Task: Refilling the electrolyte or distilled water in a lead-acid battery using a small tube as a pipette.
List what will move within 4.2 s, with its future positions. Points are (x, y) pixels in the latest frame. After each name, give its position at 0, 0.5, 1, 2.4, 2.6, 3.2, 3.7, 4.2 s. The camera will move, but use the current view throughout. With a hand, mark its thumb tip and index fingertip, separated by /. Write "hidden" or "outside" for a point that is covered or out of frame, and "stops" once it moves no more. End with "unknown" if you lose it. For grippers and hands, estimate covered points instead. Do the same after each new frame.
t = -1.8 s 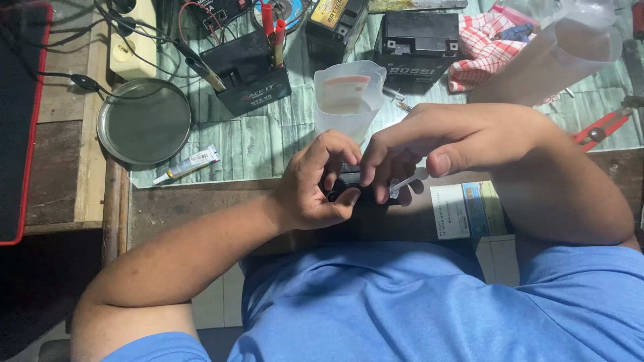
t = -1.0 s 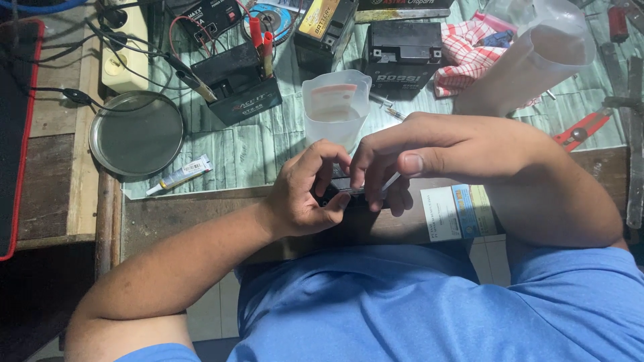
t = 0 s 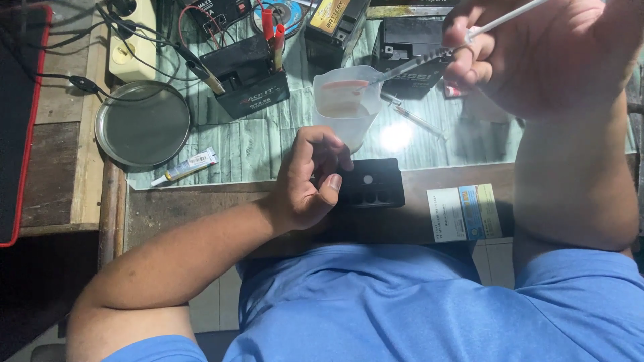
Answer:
thin clear syringe with white plunger: (443, 50) (415, 60) (388, 84) (386, 82) (403, 73) (394, 66) (360, 85) (351, 76)
left hand: (337, 181)/(336, 150) (336, 181)/(342, 163) (337, 181)/(344, 166) (306, 181)/(304, 165) (313, 178)/(313, 169) (316, 175)/(320, 172) (325, 90)/(316, 75) (356, 91)/(360, 23)
right hand: outside/(468, 22) outside/(457, 4) (476, 14)/(408, 33) (406, 65)/(410, 50) (443, 36)/(447, 28) (430, 35)/(433, 30) (365, 69)/(373, 59) (355, 70)/(356, 73)

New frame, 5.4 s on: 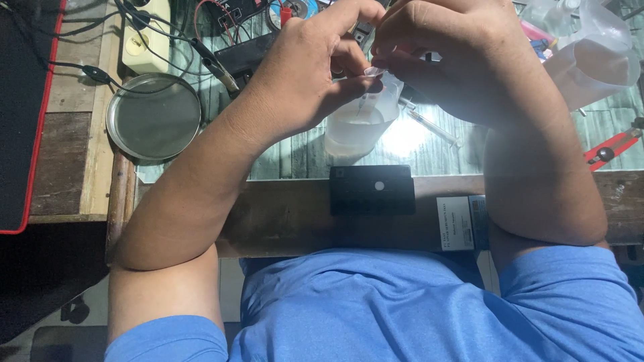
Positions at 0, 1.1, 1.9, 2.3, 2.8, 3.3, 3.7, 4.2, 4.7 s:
thin clear syringe with white plunger: (369, 82) (369, 78) (365, 88) (365, 88) (372, 79) (371, 77) (363, 91) (359, 100) (371, 80)
left hand: (398, 88)/(389, 27) (380, 79)/(382, 8) (376, 74)/(370, 39) (386, 70)/(384, 21) (391, 74)/(384, 28) (388, 72)/(378, 39) (381, 80)/(381, 26) (375, 89)/(383, 42) (374, 81)/(383, 44)
right hand: (374, 42)/(388, 56) (377, 47)/(386, 35) (373, 55)/(372, 55) (373, 46)/(372, 53) (383, 20)/(391, 28) (386, 23)/(387, 31) (379, 59)/(372, 56) (363, 68)/(377, 75) (379, 46)/(379, 54)

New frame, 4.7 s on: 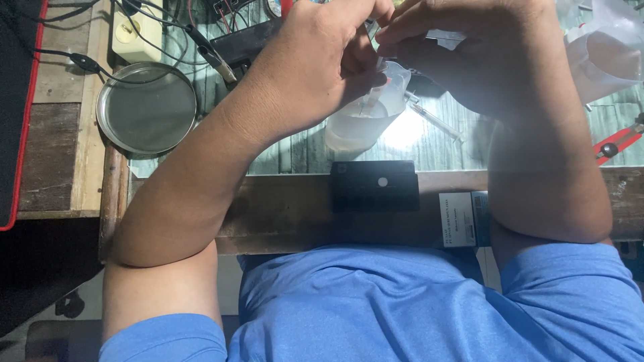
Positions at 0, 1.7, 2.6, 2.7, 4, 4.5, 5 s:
thin clear syringe with white plunger: (376, 72) (376, 76) (367, 70) (368, 70) (463, 167) (449, 186) (403, 198)
left hand: (379, 74)/(391, 34) (386, 65)/(387, 49) (382, 55)/(365, 54) (383, 55)/(364, 53) (290, 231)/(300, 228) (326, 222)/(320, 207) (375, 201)/(367, 191)
right hand: (386, 36)/(386, 44) (388, 16)/(407, 8) (378, 24)/(385, 26) (378, 24)/(385, 26) (549, 173)/(535, 162) (466, 175)/(494, 176) (422, 201)/(416, 193)

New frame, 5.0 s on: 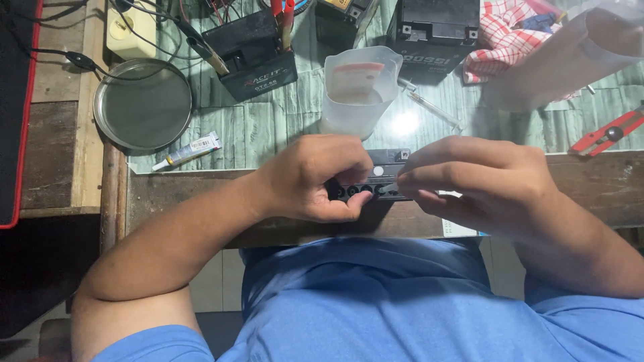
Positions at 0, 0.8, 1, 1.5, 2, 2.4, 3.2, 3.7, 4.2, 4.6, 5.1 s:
thin clear syringe with white plunger: (392, 188) (389, 184) (398, 181) (394, 180) (389, 178) (387, 178) (394, 173) (392, 175) (385, 181) (391, 178) (393, 175)
left hand: (367, 192)/(358, 182) (382, 193)/(391, 181) (383, 192)/(396, 179) (379, 190)/(391, 177) (382, 191)/(385, 181) (379, 192)/(385, 182) (380, 182)/(388, 174) (381, 188)/(390, 175) (385, 194)/(391, 156) (381, 190)/(388, 159) (381, 190)/(387, 161)
right hand: (412, 190)/(406, 182) (419, 187)/(405, 189) (432, 181)/(428, 182) (424, 181)/(418, 178) (418, 176)/(409, 180) (415, 178)/(409, 179) (415, 165)/(421, 168) (414, 170)/(416, 171) (406, 183)/(405, 183) (421, 183)/(405, 186) (425, 176)/(412, 173)

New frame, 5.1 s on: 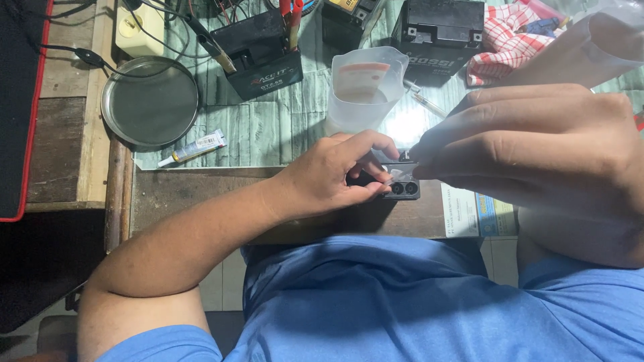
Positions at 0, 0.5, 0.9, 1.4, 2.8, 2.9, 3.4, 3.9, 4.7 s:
thin clear syringe with white plunger: (399, 174) (398, 175) (402, 175) (400, 177) (397, 188) (398, 187) (422, 172) (405, 183) hidden
left hand: (386, 190)/(393, 160) (385, 190)/(392, 161) (388, 191)/(397, 157) (383, 193)/(395, 157) (350, 158)/(369, 157) (343, 154)/(359, 160) (338, 149)/(356, 156) (343, 152)/(357, 161) (340, 176)/(349, 178)
right hand: (432, 173)/(420, 170) (430, 171)/(433, 159) (442, 153)/(420, 150) (432, 154)/(405, 173) (402, 192)/(415, 179) (404, 192)/(415, 183) (447, 179)/(448, 176) (425, 182)/(427, 176) (492, 95)/(490, 95)

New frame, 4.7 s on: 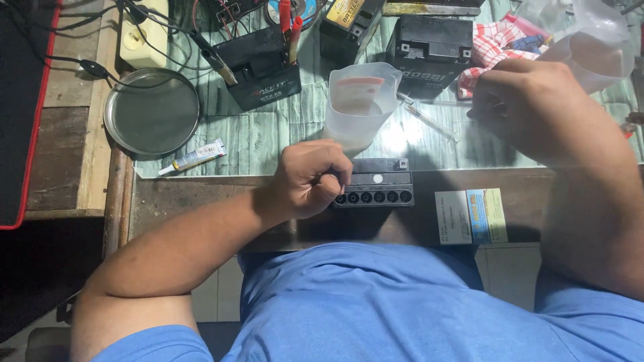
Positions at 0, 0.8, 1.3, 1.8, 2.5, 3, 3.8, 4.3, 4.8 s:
thin clear syringe with white plunger: (429, 121) (428, 115) (466, 123) (377, 178) (354, 180) (352, 185) (361, 182) (367, 180) (363, 188)
left hand: (334, 185)/(343, 187) (340, 202)/(346, 196) (337, 195)/(343, 192) (336, 193)/(344, 190) (336, 190)/(345, 191) (344, 185)/(350, 190) (372, 200)/(366, 198) (369, 203)/(369, 196) (371, 207)/(376, 184)
right hand: (478, 108)/(476, 108) (435, 130)/(444, 122) (493, 133)/(498, 133) (433, 192)/(414, 198) (431, 180)/(432, 203) (398, 189)/(394, 203) (386, 202)/(356, 196) (383, 210)/(367, 199) (383, 202)/(379, 195)

